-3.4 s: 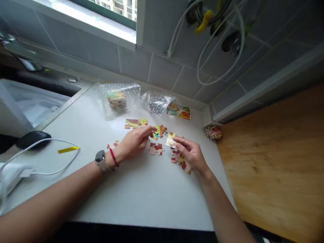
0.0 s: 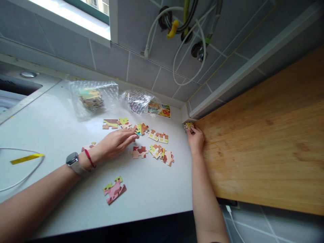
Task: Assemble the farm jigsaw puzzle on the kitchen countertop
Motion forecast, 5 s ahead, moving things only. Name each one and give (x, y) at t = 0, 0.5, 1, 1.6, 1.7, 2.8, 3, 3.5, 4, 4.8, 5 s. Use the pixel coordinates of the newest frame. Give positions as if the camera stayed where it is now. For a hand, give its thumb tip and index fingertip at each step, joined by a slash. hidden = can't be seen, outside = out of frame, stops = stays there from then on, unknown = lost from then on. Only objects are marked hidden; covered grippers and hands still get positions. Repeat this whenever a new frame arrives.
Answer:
pink pig puzzle piece with green edge: (114, 190) (114, 190) (114, 190) (114, 191) (114, 190) (123, 179) (127, 176) (127, 170) (126, 172) stops
yellow-green and peach puzzle piece: (189, 126) (178, 124) (129, 160) (114, 157) stops
cow-spotted puzzle piece with yellow edge: (90, 149) (90, 149) (90, 149) hidden hidden (85, 155) (88, 153) hidden hidden (88, 153) (88, 153)
left hand: (136, 137)/(137, 141) (132, 135)/(138, 139) (129, 168)/(132, 152) (105, 166)/(112, 150) (100, 163)/(105, 149) (81, 162)/(89, 154) (81, 164)/(92, 148) (97, 171)/(105, 161) (108, 165)/(112, 163) (72, 135)/(86, 129) (78, 153)/(88, 146)
right hand: (188, 129)/(188, 127) (178, 128)/(180, 123) (135, 166)/(132, 155) (117, 206)/(114, 193) (118, 199)/(115, 189) (129, 182)/(130, 176) (133, 178)/(131, 173) (133, 172)/(129, 169) (126, 176)/(123, 173) (125, 178)/(123, 168) (127, 174)/(125, 169)

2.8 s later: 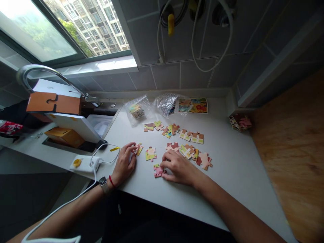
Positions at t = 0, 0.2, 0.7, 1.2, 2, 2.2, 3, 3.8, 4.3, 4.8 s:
pink pig puzzle piece with green edge: (159, 171) (161, 169) (161, 164) stops
brown and pink corner puzzle piece: hidden hidden hidden hidden hidden hidden hidden (238, 121) (244, 120) (245, 121)
left hand: (134, 153)/(137, 149) (134, 155)/(138, 145) (142, 161)/(146, 155) (147, 158)/(149, 156) (126, 137)/(132, 133) (131, 148)/(136, 144) (149, 147)/(153, 149) (149, 145)/(153, 147) stops
right hand: (162, 174)/(163, 170) (165, 172)/(163, 168) (164, 167)/(160, 163) (159, 169)/(157, 166) (158, 170)/(156, 162) (159, 168)/(157, 163) (162, 164)/(159, 163) (243, 126)/(246, 122) (237, 127)/(245, 127) (239, 125)/(241, 122)

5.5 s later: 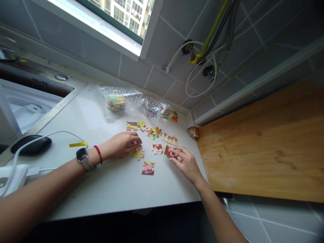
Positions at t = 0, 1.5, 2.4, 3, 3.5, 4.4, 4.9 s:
pink pig puzzle piece with green edge: (148, 168) (150, 167) (149, 164) (148, 163) (148, 161) (150, 163) (153, 163)
brown and pink corner puzzle piece: (169, 152) (138, 163) stops
left hand: (140, 144)/(141, 146) (139, 155)/(143, 149) (140, 155)/(144, 146) (140, 155)/(144, 146) (141, 153)/(144, 147) (137, 140)/(141, 140) (135, 219)/(153, 193)
right hand: (172, 156)/(170, 149) (152, 172)/(150, 161) (150, 168)/(148, 160) (148, 167)/(144, 163) (148, 167)/(143, 165) (158, 164)/(154, 161) (124, 239)/(136, 185)

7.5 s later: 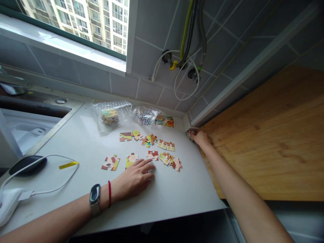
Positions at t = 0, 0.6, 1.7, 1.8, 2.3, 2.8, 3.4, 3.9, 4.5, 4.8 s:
red and white farmer puzzle piece: hidden (186, 145) (181, 149) stops
teal, yellow and brown puzzle piece: (147, 142) (147, 142) (147, 142) (148, 141) (152, 144) (153, 143) (155, 144) (154, 144) (147, 151) (148, 151)
yellow and tan puzzle piece: (152, 138) (152, 138) (160, 135) stops
left hand: (148, 180)/(153, 180) (148, 180)/(150, 180) (149, 173)/(151, 175) (149, 172)/(151, 175) (148, 170)/(152, 172) (148, 171)/(152, 173) (148, 167)/(151, 168) (141, 149)/(144, 149) (141, 155)/(145, 146) (142, 155)/(145, 147)

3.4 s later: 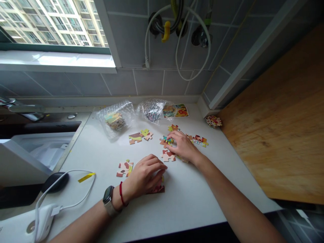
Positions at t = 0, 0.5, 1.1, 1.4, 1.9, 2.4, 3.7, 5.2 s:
teal, yellow and brown puzzle piece: (168, 141) (166, 142) (159, 152) (160, 151) (163, 156) (167, 156) (166, 159) (166, 160)
brown and peach patched puzzle piece: (169, 155) (169, 155) (171, 155) (174, 153) hidden hidden (183, 150) (183, 150)
left hand: (163, 170)/(167, 171) (150, 151)/(155, 150) (154, 156)/(156, 146) (155, 156)/(157, 147) (156, 160)/(161, 151) (144, 152)/(154, 145) (159, 182)/(166, 158) (161, 172)/(168, 167)
right hand: (168, 144)/(166, 141) (167, 146)/(163, 142) (168, 161)/(170, 152) (175, 157)/(177, 153) (166, 164)/(163, 154) (165, 165)/(163, 155) (145, 191)/(127, 183) (200, 135)/(208, 132)

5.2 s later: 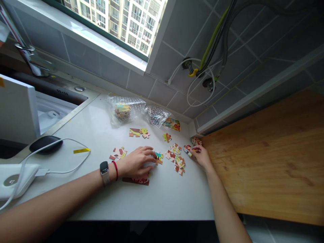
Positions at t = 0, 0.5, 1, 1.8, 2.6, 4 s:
red and white farmer puzzle piece: (188, 151) (157, 148) (158, 148) (157, 149) (156, 150) (153, 150)
teal, yellow and brown puzzle piece: (159, 158) (158, 156) (158, 158) (156, 157) (154, 159) (150, 158)
left hand: (151, 167)/(158, 164) (152, 166)/(157, 164) (150, 165)/(158, 160) (149, 164)/(156, 160) (145, 158)/(153, 152) (110, 159)/(120, 148)
right hand: (187, 148)/(192, 148) (160, 145)/(161, 145) (159, 151)/(156, 146) (161, 148)/(158, 141) (156, 159)/(155, 149) unknown

